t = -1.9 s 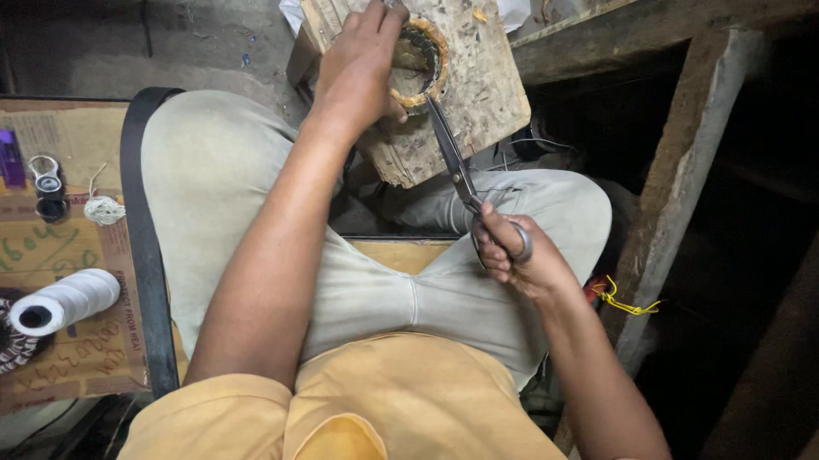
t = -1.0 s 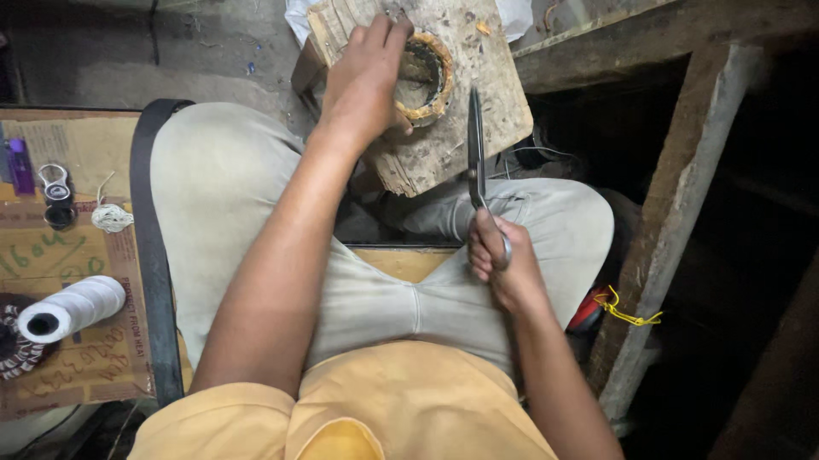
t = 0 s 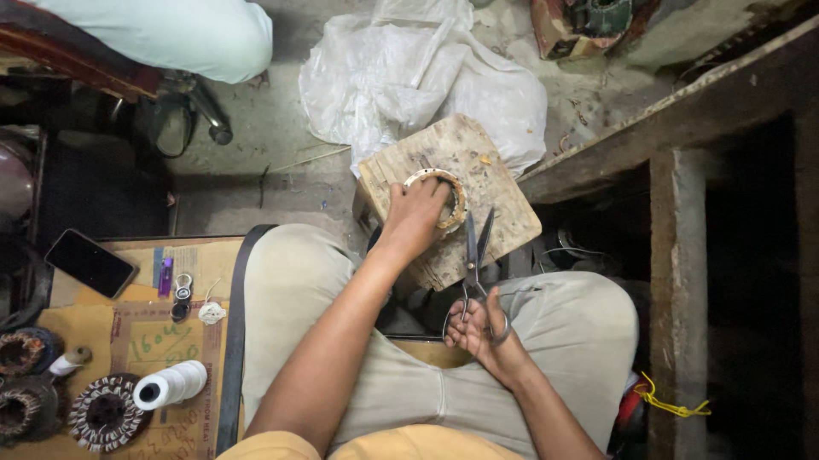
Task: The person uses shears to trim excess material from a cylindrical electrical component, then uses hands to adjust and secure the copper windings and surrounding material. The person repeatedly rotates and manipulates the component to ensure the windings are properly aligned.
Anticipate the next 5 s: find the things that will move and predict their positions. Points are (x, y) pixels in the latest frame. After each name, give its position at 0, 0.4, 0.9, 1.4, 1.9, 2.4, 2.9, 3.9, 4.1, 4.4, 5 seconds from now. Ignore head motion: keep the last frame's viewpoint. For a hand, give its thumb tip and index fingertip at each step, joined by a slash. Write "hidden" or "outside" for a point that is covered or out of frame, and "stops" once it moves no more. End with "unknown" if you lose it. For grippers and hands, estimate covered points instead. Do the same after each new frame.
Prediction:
large metal shears: (471, 267) (470, 267) (465, 265) (455, 237) (444, 239) (459, 236) (462, 233) (458, 244) (459, 244) (459, 241) (456, 234)
ring-shaped stator with copper windings: (438, 199) (434, 199) (434, 194) (423, 174) (423, 172) (418, 179) (419, 185) (426, 180) (426, 178) stops
left hand: (433, 222)/(444, 197) (433, 223)/(444, 211) (439, 221)/(444, 211) (419, 181)/(416, 169) (417, 182)/(416, 170) (421, 191)/(419, 179) (433, 206)/(428, 195) (423, 190)/(417, 176) (423, 189)/(417, 171) (422, 186)/(418, 169) (422, 185)/(417, 163)
right hand: (497, 287)/(455, 313) (494, 287)/(454, 313) (499, 290)/(457, 316) (520, 255)/(466, 297) (501, 257)/(455, 295) (513, 250)/(475, 290) (520, 247)/(481, 283) (517, 259)/(477, 302) (519, 258)/(477, 300) (519, 254)/(478, 296) (515, 250)/(473, 289)

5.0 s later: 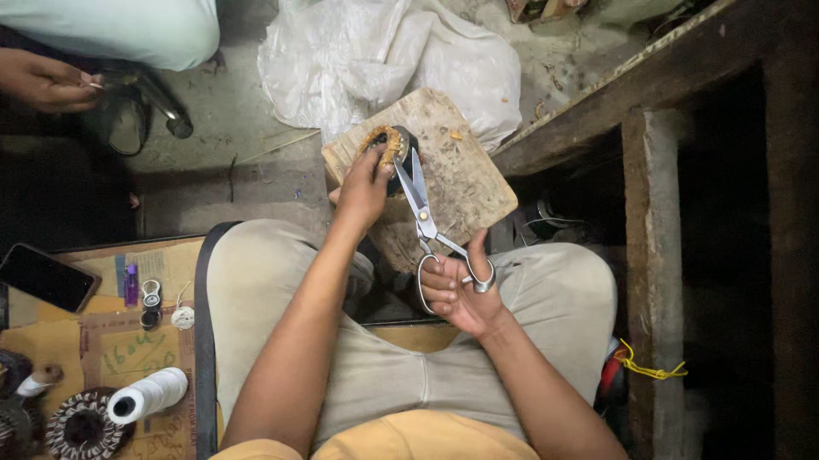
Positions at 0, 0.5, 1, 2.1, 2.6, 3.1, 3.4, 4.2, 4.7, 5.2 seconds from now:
left hand: (390, 168)/(382, 145) (389, 169)/(384, 148) (390, 166)/(387, 150) (393, 169)/(390, 152) (393, 171)/(389, 153) (394, 171)/(390, 153) (401, 181)/(402, 159) (377, 162)/(374, 148) stops
right hand: (486, 228)/(445, 273) (479, 233)/(439, 273) (467, 241)/(427, 275) (447, 249)/(416, 281) (459, 240)/(440, 275) (436, 250)/(431, 281) (434, 247)/(421, 262) (476, 228)/(442, 274) (487, 223)/(454, 265) (479, 225)/(442, 268)

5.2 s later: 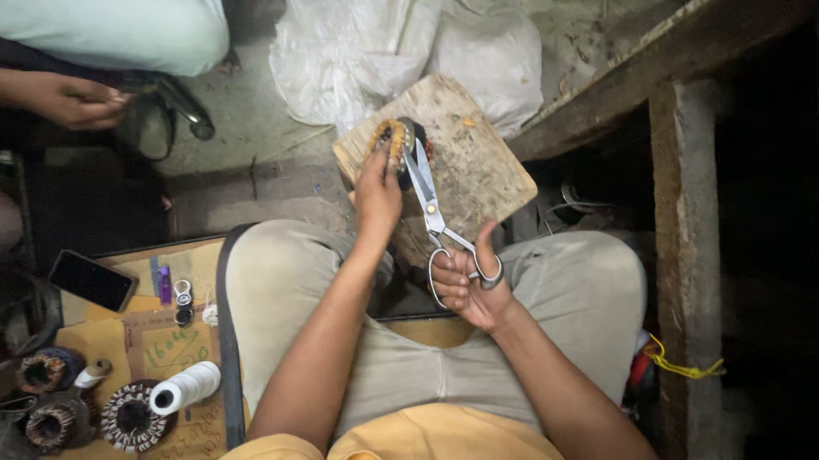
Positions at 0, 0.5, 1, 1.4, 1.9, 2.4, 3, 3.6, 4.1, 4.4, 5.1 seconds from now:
large metal shears: (433, 211) (428, 216) (426, 216) (422, 216) (420, 216) (422, 220) (484, 232) (455, 249) (451, 243) (441, 237) (446, 235)
ring-shaped stator with copper windings: (399, 146) (401, 150) (399, 151) (397, 149) (399, 146) (399, 150) (416, 165) (418, 166) (413, 162) (416, 161) (418, 168)
left hand: (391, 164)/(387, 143) (395, 163)/(390, 144) (396, 168)/(394, 154) (389, 166)/(385, 155) (391, 168)/(388, 151) (396, 172)/(391, 155) (423, 200)/(431, 185) (423, 197)/(433, 182) (421, 199)/(429, 180) (420, 199)/(435, 170) (426, 198)/(426, 184)
right hand: (495, 222)/(458, 269) (490, 227)/(455, 275) (485, 229)/(449, 275) (483, 228)/(450, 272) (476, 231)/(446, 274) (457, 242)/(445, 277) (535, 235)/(522, 282) (434, 293)/(460, 306) (426, 280)/(464, 276) (414, 275)/(452, 263) (428, 252)/(459, 243)

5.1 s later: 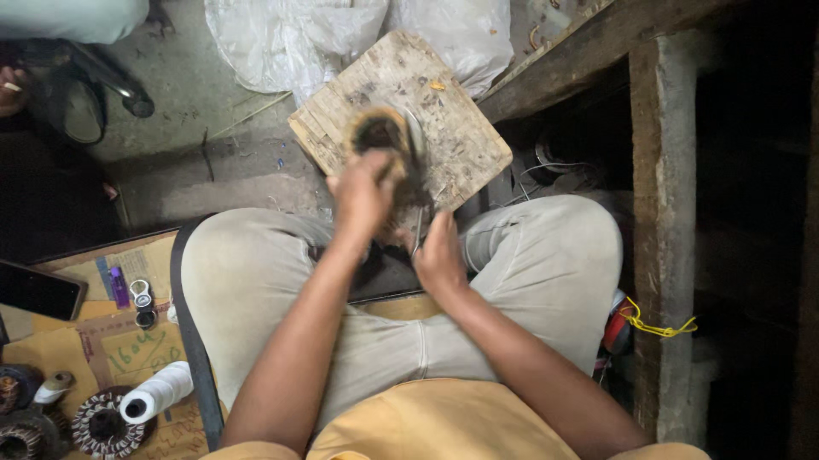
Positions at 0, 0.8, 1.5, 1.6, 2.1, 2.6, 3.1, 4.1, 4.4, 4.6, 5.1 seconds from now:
large metal shears: (420, 211) (404, 204) (404, 194) (407, 192) (427, 170) (405, 190) (403, 196) (405, 187) (403, 192) stops
ring-shaped stator with copper windings: (384, 141) (376, 127) (375, 124) (376, 123) (391, 137) (382, 120) stops
left hand: (395, 173)/(394, 158) (359, 133)/(357, 117) (363, 135)/(361, 120) (365, 135)/(362, 121) (404, 167)/(407, 148) (359, 130)/(362, 107) (361, 129)/(364, 109) (378, 140)/(370, 105) (373, 137)/(365, 108) (364, 122)/(363, 106) (364, 116)/(361, 116)
right hand: (402, 231)/(434, 219) (413, 246)/(400, 265) (470, 208)/(421, 258) (472, 205)/(424, 255) (473, 192)/(424, 227) (455, 215)/(411, 253) (467, 212)/(422, 263) (467, 202)/(421, 250) (466, 209)/(423, 258) stops

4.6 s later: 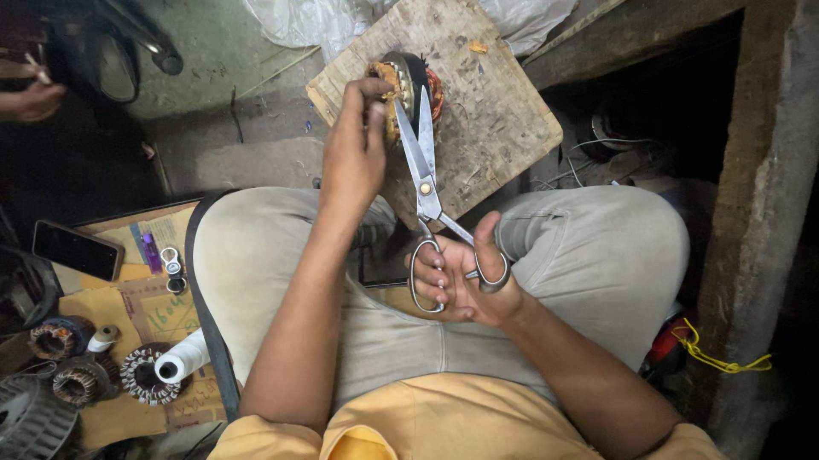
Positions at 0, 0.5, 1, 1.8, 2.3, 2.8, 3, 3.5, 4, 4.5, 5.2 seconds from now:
large metal shears: (425, 189) (425, 190) (429, 187) (431, 187) (423, 191) (469, 168) (513, 141) (462, 77) (455, 72) stops
ring-shaped stator with copper windings: (404, 93) (406, 95) (407, 97) (404, 102) (394, 109) (404, 110) (400, 108) (409, 109) (407, 109) (411, 114) (413, 119)
left hand: (381, 100)/(381, 81) (381, 94)/(378, 93) (396, 108)/(381, 95) (386, 109)/(389, 107) (392, 121)/(396, 100) (408, 110)/(404, 104) (416, 119)/(421, 111) (416, 124)/(428, 122) (416, 118)/(425, 112) (425, 117)/(428, 111) (425, 122)/(430, 115)
right hand: (501, 213)/(445, 266) (497, 216)/(440, 265) (427, 245)/(426, 255) (429, 240)/(429, 253) (424, 249)/(423, 258) (454, 223)/(456, 237) (482, 184)/(521, 198) (459, 154)/(482, 124) (457, 117)/(469, 101) (433, 107)/(431, 70) (435, 114)/(435, 83)

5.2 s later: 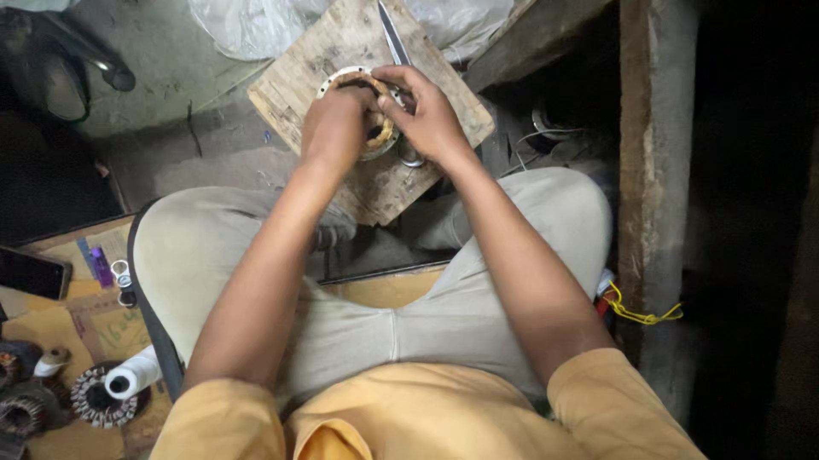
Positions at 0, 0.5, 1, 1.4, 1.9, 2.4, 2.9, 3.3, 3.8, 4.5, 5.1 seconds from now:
ring-shaped stator with copper windings: (361, 111) (356, 109) (355, 133) (347, 128) (355, 134) (360, 130) (352, 126) (349, 125) (349, 127) (343, 122) (343, 120)
left hand: (371, 112)/(376, 106) (372, 125)/(367, 119) (308, 102)/(301, 95) (297, 109)/(278, 83) (344, 130)/(332, 109) (346, 137)/(333, 102) (338, 144)/(339, 113) (348, 156)/(355, 143) (349, 167)/(344, 153) (297, 123)/(288, 111) (330, 144)/(320, 142)
right hand: (382, 106)/(379, 77) (384, 105)/(381, 75) (393, 130)/(395, 116) (360, 161)/(356, 138) (355, 157)/(366, 146) (360, 147)/(367, 145) (361, 152)/(369, 138) (374, 135)/(372, 133) (374, 146)/(372, 139) (351, 133)/(348, 125) (341, 134)/(336, 124)

